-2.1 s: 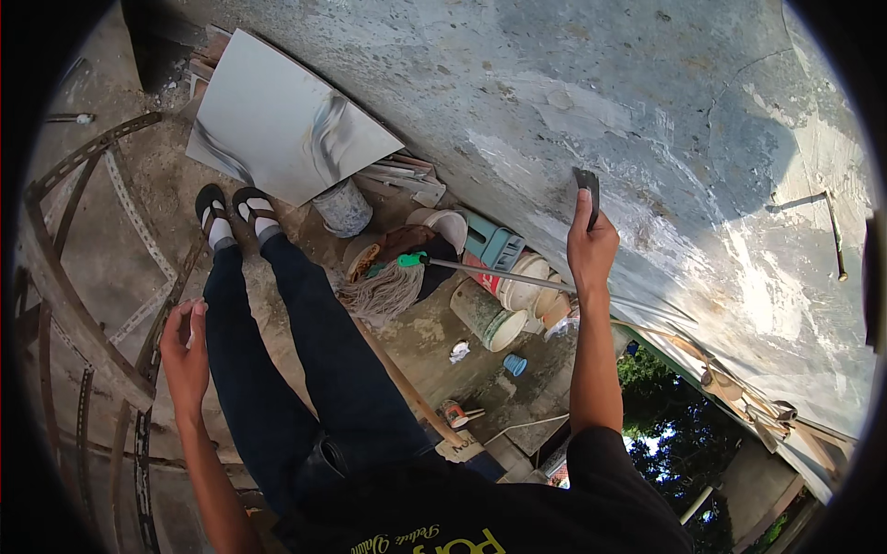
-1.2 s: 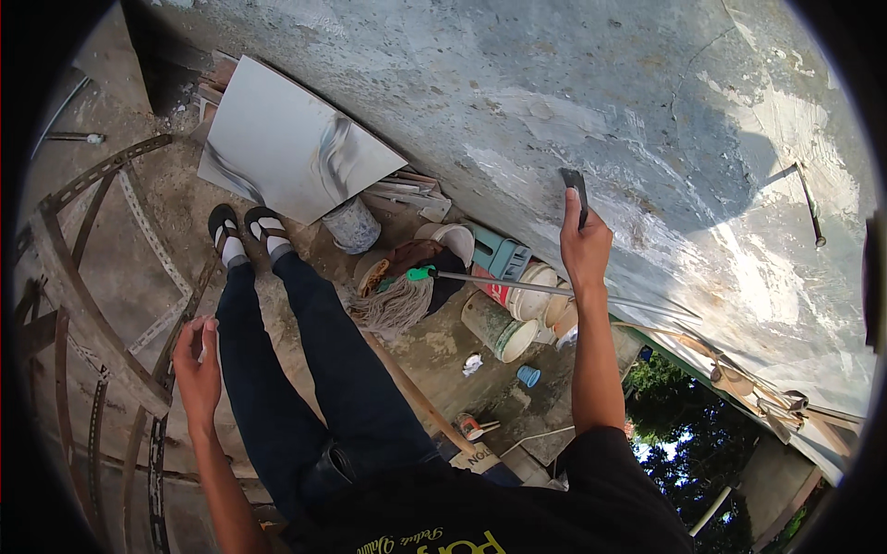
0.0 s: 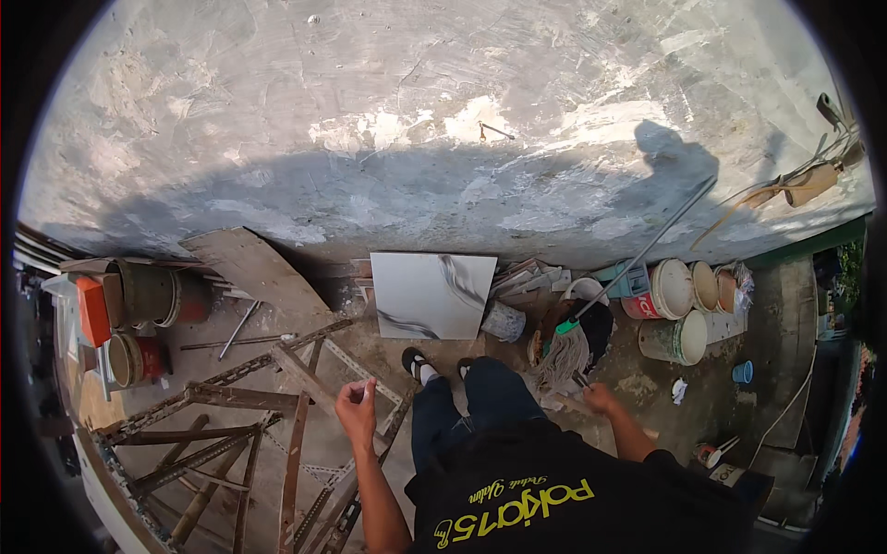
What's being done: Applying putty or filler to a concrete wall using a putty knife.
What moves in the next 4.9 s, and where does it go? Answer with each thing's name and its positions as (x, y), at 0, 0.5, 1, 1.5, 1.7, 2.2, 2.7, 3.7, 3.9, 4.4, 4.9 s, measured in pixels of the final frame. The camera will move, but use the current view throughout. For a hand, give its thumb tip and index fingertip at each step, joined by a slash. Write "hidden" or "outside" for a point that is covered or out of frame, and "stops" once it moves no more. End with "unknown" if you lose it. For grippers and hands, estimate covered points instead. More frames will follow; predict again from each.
metal putty knife: (582, 385) (590, 393) (574, 394) (557, 395) (550, 395) (562, 419) (512, 305) hidden outside hidden outside
left hand: (371, 380)/(369, 387) (404, 414)/(401, 431) (376, 552)/(365, 549) unknown
right hand: (583, 390)/(585, 397) (591, 395)/(588, 398) (585, 391)/(583, 396) (572, 403)/(573, 400) (549, 403)/(550, 399) (558, 424)/(559, 422) (526, 330)/(523, 327) unknown

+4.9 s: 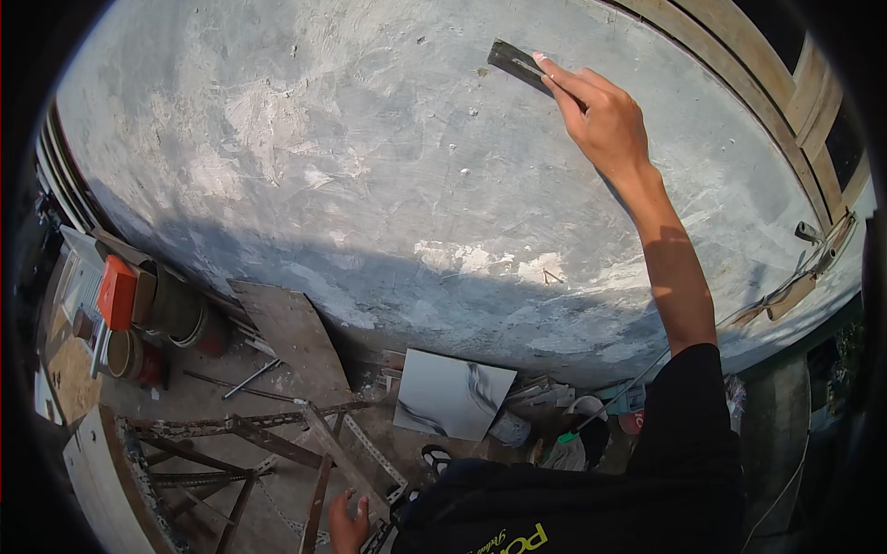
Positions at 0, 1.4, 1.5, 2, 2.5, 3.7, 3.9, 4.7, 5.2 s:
metal putty knife: (524, 68) (522, 75) (521, 72) (529, 75) (510, 111) (490, 151) (480, 153) (498, 168) (492, 176)
right hand: (552, 95)/(534, 73) (547, 91)/(533, 69) (547, 93)/(532, 71) (554, 100)/(536, 70) (544, 136)/(521, 107) (520, 170)/(499, 145) (515, 171)/(493, 146) (524, 193)/(506, 167) (526, 195)/(508, 170)

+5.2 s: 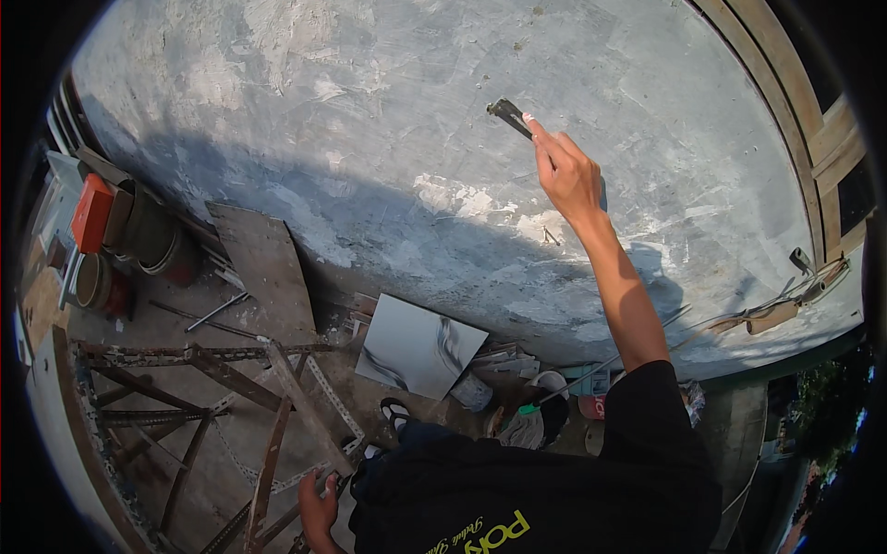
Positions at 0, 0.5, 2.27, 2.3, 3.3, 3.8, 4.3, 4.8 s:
metal putty knife: (516, 119) (527, 114) (494, 282) (486, 295) (520, 400) (529, 429) (724, 232) (742, 173)
left hand: (331, 481)/(318, 474) (335, 483)/(322, 475) (333, 488)/(323, 477) (335, 489)/(324, 479) outside unknown
right hand: (546, 146)/(534, 116) (546, 147)/(532, 118) (501, 294)/(509, 273) (493, 309)/(499, 288) (507, 457)/(508, 457) (530, 440)/(536, 430) (716, 261)/(727, 236) (742, 196)/(741, 171)

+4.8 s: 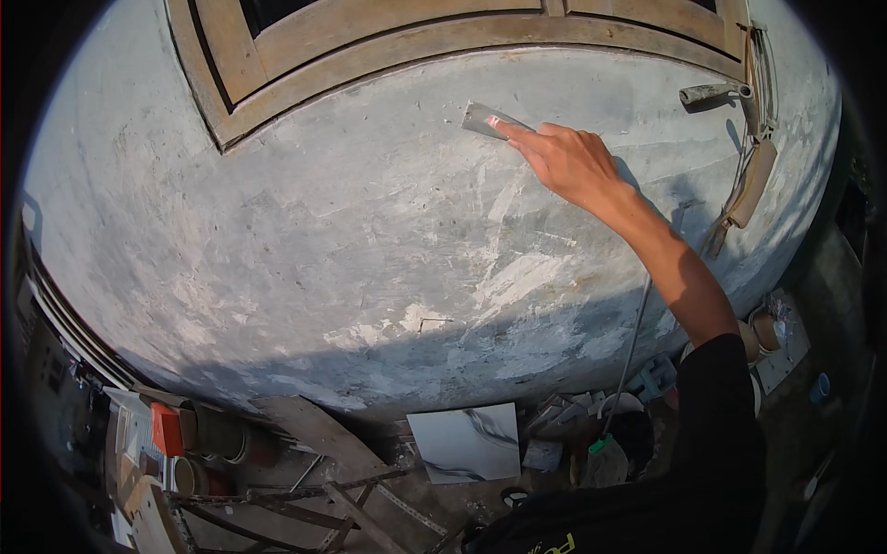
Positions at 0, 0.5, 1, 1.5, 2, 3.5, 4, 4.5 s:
metal putty knife: (495, 125) (468, 116) (480, 135) (398, 135) (390, 181) (502, 181) (445, 410) (419, 478)
left hand: outside (316, 532)/(307, 531) (313, 533)/(306, 529) (326, 548)/(323, 545) (332, 542)/(327, 537) (316, 552)/(309, 550) unknown
right hand: (517, 143)/(495, 122) (509, 138)/(482, 116) (507, 155)/(483, 130) (421, 151)/(404, 133) (427, 197)/(405, 172) (509, 206)/(513, 166) (453, 421)/(455, 406) (410, 488)/(412, 476)

